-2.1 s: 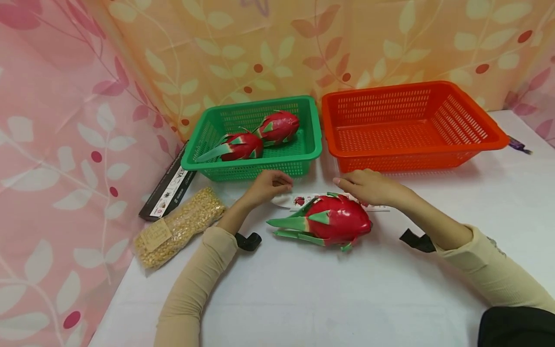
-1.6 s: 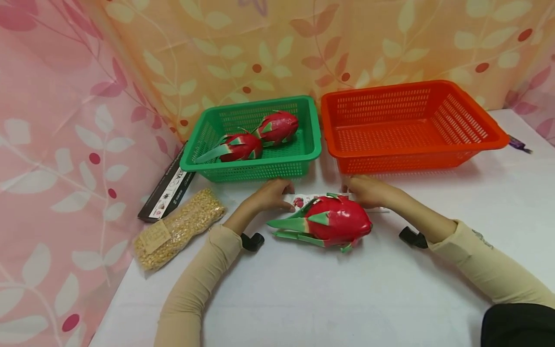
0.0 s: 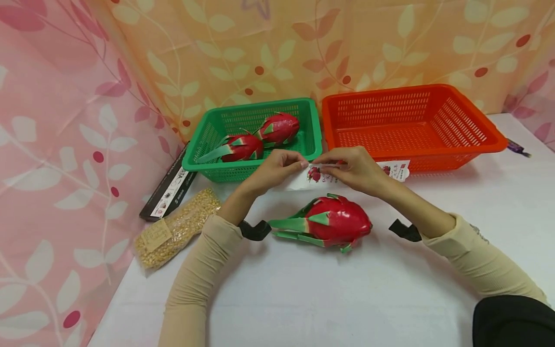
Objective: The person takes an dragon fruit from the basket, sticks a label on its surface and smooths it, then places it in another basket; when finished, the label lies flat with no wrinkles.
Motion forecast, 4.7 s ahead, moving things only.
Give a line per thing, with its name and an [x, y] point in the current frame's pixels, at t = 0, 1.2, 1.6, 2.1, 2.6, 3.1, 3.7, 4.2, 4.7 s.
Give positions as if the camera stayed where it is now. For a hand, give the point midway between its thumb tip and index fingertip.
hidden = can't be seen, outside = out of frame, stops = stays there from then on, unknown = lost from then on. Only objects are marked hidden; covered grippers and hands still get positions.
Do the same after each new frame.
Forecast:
white label backing strip: [337, 176] [335, 192] stops
white and red fruit label sticker: [322, 174] [331, 164] [331, 168] [332, 173] [340, 198] [351, 222] [350, 219] stops
left hand: [307, 167] [299, 182] [310, 164] [318, 168] [324, 200] [337, 229] [333, 226] [331, 226] [342, 226]
right hand: [318, 169] [334, 153] [329, 158] [338, 157] [357, 187] [359, 207] [356, 206] [355, 200] [355, 216]

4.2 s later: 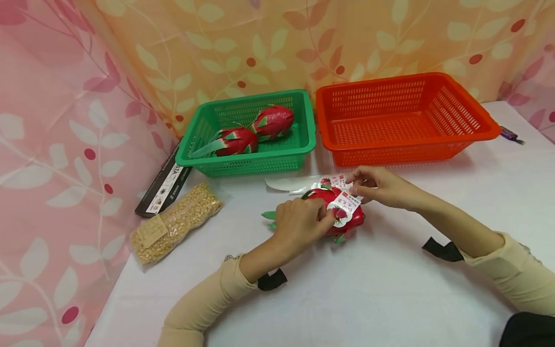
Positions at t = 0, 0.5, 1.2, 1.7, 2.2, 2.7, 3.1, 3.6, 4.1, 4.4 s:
red dragon fruit: [330, 211] [331, 211] [330, 211] [330, 211] [329, 211] [329, 211] [329, 212] [339, 217] [405, 183] [432, 113]
white and red fruit label sticker: [343, 208] [342, 209] [343, 208] [342, 208] [342, 208] [341, 209] [339, 211] [346, 214] [421, 175] [455, 107]
left hand: [325, 217] [337, 218] [333, 218] [331, 218] [310, 211] [307, 187] [327, 160] [338, 147] [336, 148] [334, 149]
right hand: [349, 191] [349, 207] [348, 195] [353, 199] [380, 170] [337, 197] [325, 200] [332, 207] [392, 168] [430, 97]

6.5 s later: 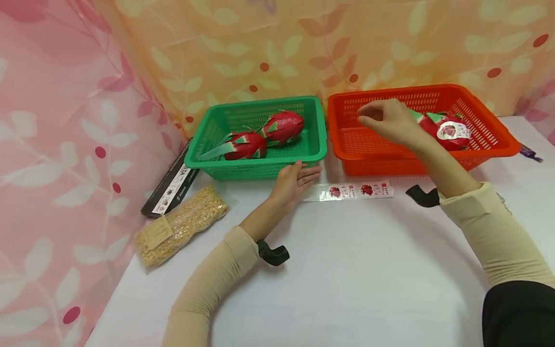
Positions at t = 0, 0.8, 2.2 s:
left hand: [305, 162] [246, 161] [242, 160]
right hand: [358, 115] [257, 130] [249, 143]

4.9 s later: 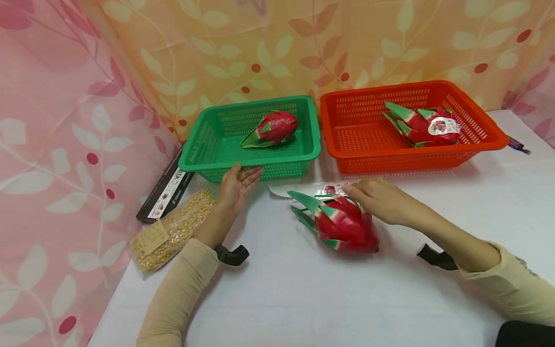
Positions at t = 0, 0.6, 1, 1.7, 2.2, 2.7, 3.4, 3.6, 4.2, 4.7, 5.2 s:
white label backing strip: [324, 190] [325, 190] [324, 189] [330, 177] [327, 177] [325, 177] [319, 179] [319, 180] [318, 183] [315, 192] [315, 192]
white and red fruit label sticker: [336, 190] [336, 189] [336, 189] [337, 177] [334, 176] [336, 177] [345, 171] [347, 173] [348, 176] [343, 181] [338, 183]
left hand: [243, 165] [302, 183] [308, 184] [324, 169] [319, 164] [318, 166] [314, 169] [315, 171] [314, 173] [329, 172] [326, 176]
right hand: [344, 192] [333, 189] [333, 190] [333, 177] [330, 174] [333, 175] [349, 156] [347, 158] [345, 162] [338, 169] [353, 177]

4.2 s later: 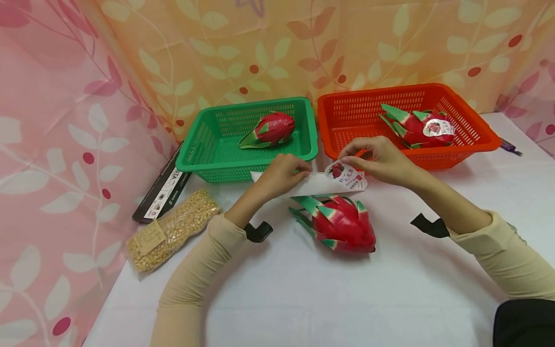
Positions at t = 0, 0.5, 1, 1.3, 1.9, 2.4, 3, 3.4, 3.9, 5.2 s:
white and red fruit label sticker: [345, 176] [341, 181] [335, 182] [345, 202] [356, 235] [358, 234] [356, 234] [355, 234] [352, 233] [352, 231]
left hand: [311, 173] [327, 172] [323, 176] [329, 195] [339, 233] [344, 235] [339, 233] [350, 233] [343, 231] [341, 227]
right hand: [342, 162] [335, 169] [350, 177] [362, 203] [370, 228] [370, 226] [367, 226] [364, 234] [369, 238] [369, 239]

